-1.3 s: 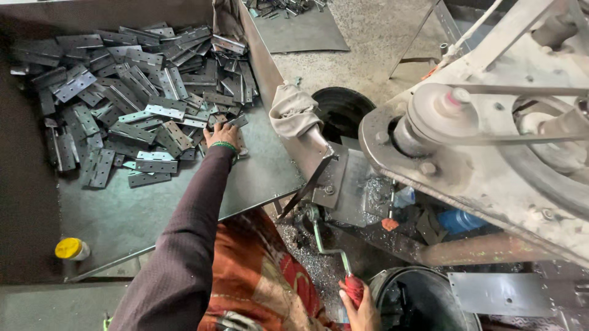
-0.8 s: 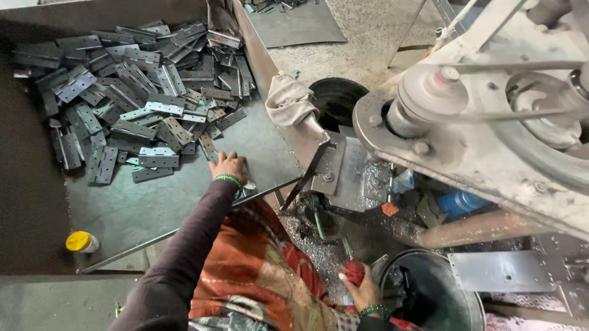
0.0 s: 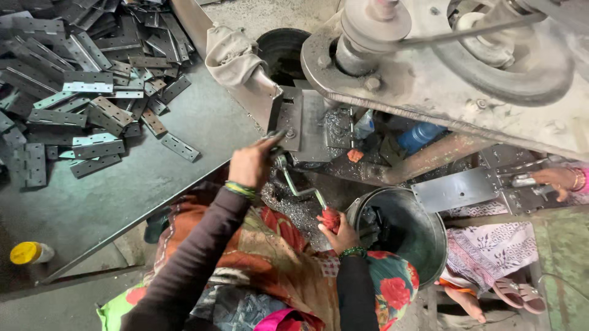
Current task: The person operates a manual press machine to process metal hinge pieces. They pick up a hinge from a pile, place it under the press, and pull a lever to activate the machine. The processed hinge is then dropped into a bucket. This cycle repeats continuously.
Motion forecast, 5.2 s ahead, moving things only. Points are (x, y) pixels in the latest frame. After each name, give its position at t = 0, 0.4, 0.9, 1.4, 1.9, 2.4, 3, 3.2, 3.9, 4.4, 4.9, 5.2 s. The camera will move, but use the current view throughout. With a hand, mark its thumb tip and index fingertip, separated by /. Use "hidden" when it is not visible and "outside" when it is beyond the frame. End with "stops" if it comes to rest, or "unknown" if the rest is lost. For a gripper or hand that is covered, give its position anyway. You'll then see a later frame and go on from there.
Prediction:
dark metal hinge: (272, 141) (298, 143) (303, 141) (305, 142) (305, 143) (305, 136) (306, 123) (305, 120) (305, 115) (295, 149) (305, 140) (292, 143)
bent metal lever with red grip: (320, 199) (324, 201) (325, 204) (329, 200) (333, 196) (331, 195) (330, 197) (324, 206) (323, 205) (321, 201) stops
left hand: (270, 156)/(277, 137) (314, 175)/(311, 138) (318, 159)/(313, 132) (314, 162)/(312, 144) (311, 158)/(312, 144) (311, 152)/(313, 139) (311, 138)/(314, 124) (312, 137)/(314, 124) (315, 131)/(315, 115) (304, 165)/(309, 152) (330, 157)/(325, 145) (306, 162)/(308, 137)
right hand: (320, 225)/(333, 211) (323, 227)/(338, 214) (331, 229)/(347, 218) (335, 225)/(352, 216) (339, 223)/(355, 215) (339, 224)/(357, 217) (335, 227)/(354, 218) (325, 231)/(345, 218) (332, 238)/(345, 221) (328, 229)/(341, 217) stops

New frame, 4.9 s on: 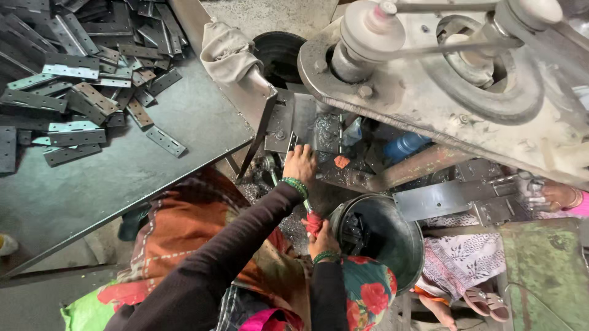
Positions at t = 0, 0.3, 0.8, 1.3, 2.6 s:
dark metal hinge: (294, 143) (281, 145) (295, 138) stops
left hand: (317, 161)/(313, 150) (293, 165)/(297, 141) (305, 159)/(302, 139) (303, 159)/(301, 143) (304, 158)/(303, 144)

